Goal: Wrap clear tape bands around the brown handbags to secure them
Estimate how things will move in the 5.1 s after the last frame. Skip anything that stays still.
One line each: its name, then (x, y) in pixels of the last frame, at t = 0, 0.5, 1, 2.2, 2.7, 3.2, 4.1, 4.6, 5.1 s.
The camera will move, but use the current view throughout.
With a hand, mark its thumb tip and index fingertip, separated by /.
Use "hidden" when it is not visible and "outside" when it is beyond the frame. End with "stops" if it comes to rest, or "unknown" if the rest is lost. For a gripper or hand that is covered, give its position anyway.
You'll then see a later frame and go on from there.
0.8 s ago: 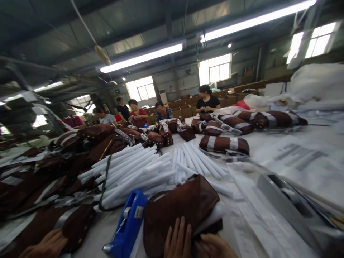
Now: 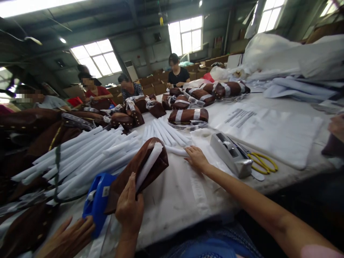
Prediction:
brown leather handbag: (138, 174) (132, 178) (137, 183) (133, 178) (159, 183) (157, 190) (127, 166) (154, 182) (155, 187)
white wrapping strip: (198, 183) (198, 183) (195, 195) (178, 207) hidden hidden hidden hidden hidden
left hand: (136, 190)/(132, 175) (127, 202)/(115, 195) (133, 202)/(128, 188) (132, 194)/(125, 184) (164, 202)/(170, 192) (162, 216)/(169, 202) (121, 183)/(112, 177) (152, 193)/(150, 189) (166, 209)/(166, 206)
right hand: (187, 158)/(184, 150) (174, 137)/(175, 127) (189, 180)/(184, 178) (160, 182)/(159, 171) (183, 180)/(179, 183) (164, 161)/(156, 166) (169, 207)/(170, 217) (174, 191)/(167, 196) (175, 189)/(175, 187)

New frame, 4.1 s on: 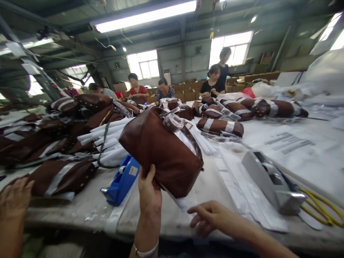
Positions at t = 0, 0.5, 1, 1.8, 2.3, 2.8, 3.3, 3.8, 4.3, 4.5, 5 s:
brown leather handbag: (161, 152) (179, 177) (178, 182) (178, 184) (178, 185) (176, 184) (176, 183) (177, 182) (174, 176) (172, 174) (171, 174)
white wrapping strip: hidden hidden hidden hidden hidden hidden (193, 167) (192, 159) (193, 163) (191, 162) (189, 160)
left hand: (155, 164)/(147, 157) (174, 187)/(171, 183) (186, 208)/(185, 205) (183, 208)/(193, 195) (182, 206)/(192, 195) (184, 205)/(192, 193) (183, 204)/(191, 191) (179, 202)/(191, 190) (177, 192)/(187, 181) (177, 189)/(187, 178) unknown
right hand: (195, 203)/(190, 215) (198, 192)/(188, 195) (198, 192)/(197, 191) (205, 203)/(205, 216) (184, 162)/(181, 165) unknown

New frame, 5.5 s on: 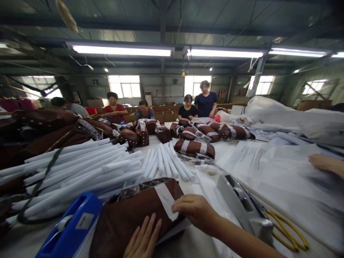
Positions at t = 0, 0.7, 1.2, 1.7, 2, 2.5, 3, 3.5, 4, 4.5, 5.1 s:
brown leather handbag: (137, 219) (146, 214) (149, 212) (150, 211) (150, 210) (148, 211) (144, 213) (145, 214) (145, 213) (145, 212) (142, 213)
white wrapping strip: (166, 201) (166, 200) (168, 203) (168, 200) (166, 200) (167, 203) (165, 204) (166, 207) (167, 210) (166, 206) (165, 204)
left hand: (145, 241)/(161, 221) (162, 240)/(173, 221) (160, 239)/(173, 223) (157, 233)/(171, 216) (154, 230)/(169, 212) (160, 244)/(172, 230) (160, 247)/(171, 233) (158, 245)/(171, 231) (158, 245)/(170, 229) (161, 247)/(171, 232) (159, 246)/(168, 236)
right hand: (179, 208)/(171, 212) (184, 228)/(173, 224) outside outside outside outside outside/(175, 243) outside outside outside (175, 213)/(168, 215)

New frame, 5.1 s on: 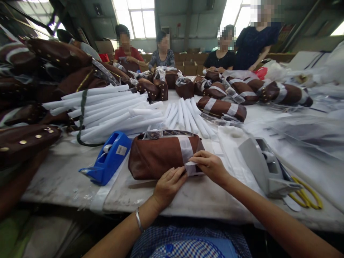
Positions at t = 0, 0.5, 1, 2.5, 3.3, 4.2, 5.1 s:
piece of clear tape: hidden hidden hidden (296, 206) (189, 163) (187, 157) hidden
left hand: (180, 179)/(187, 174) (179, 178)/(190, 172) (176, 176)/(191, 167) (178, 178)/(193, 167) (178, 175)/(186, 166) (177, 173)/(187, 163) (141, 178)/(153, 170)
right hand: (196, 161)/(189, 161) (189, 157)/(193, 158) (206, 152)/(208, 148) (305, 210)/(302, 206) (191, 160)/(193, 162) (192, 151)/(186, 141) (193, 186)/(185, 181)

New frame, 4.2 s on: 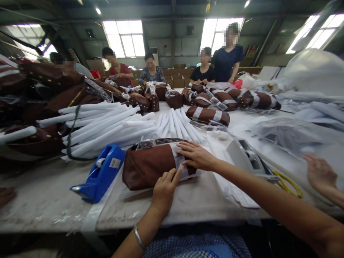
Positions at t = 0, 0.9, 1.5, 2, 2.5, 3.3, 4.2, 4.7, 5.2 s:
brown leather handbag: (159, 164) (165, 160) (160, 160) (163, 160) (173, 161) (165, 154) (161, 153) (159, 151) (159, 138)
white wrapping strip: (178, 158) (179, 159) (175, 152) (176, 151) (185, 155) (182, 144) (178, 140) (176, 137) (171, 122)
white wrapping strip: hidden hidden hidden hidden hidden (219, 177) (211, 180) (198, 190) (179, 200)
left hand: (172, 179)/(181, 168) (137, 188)/(148, 178) (145, 193)/(152, 182) (145, 197)/(151, 184) (154, 187)/(159, 180) (148, 179)/(155, 166) (144, 176)/(148, 162) (142, 174)/(146, 160) (140, 166)/(135, 154)
right hand: (184, 156)/(178, 147) (188, 190)/(180, 186) (174, 187)/(174, 178) (166, 193)/(160, 178) unknown

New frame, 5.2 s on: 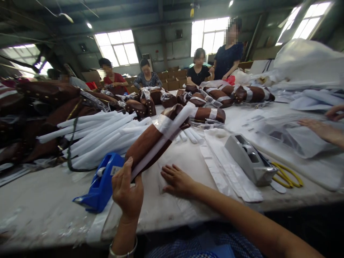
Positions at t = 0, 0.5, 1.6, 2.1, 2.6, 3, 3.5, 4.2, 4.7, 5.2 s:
brown leather handbag: (155, 141) (180, 164) (172, 170) (174, 170) (173, 172) (173, 172) (176, 172) (176, 172) (178, 173) (181, 174)
white wrapping strip: (164, 125) (199, 158) (195, 166) (197, 168) (199, 170) (199, 170) (199, 170) (201, 170) (203, 172) (202, 168)
white wrapping strip: (181, 201) hidden hidden hidden hidden hidden hidden (158, 149) (154, 153) (149, 151)
left hand: (138, 171)/(132, 160) (168, 194)/(175, 185) (168, 202)/(175, 192) (167, 204)/(175, 193) (167, 205)/(175, 194) (168, 203)/(176, 193) (169, 203)/(175, 193) (168, 200)/(175, 191) (169, 202)/(176, 193) (171, 205)/(177, 195)
right hand: (162, 190)/(161, 172) (186, 203)/(179, 196) (158, 157)/(157, 153) (157, 153)/(160, 152) unknown

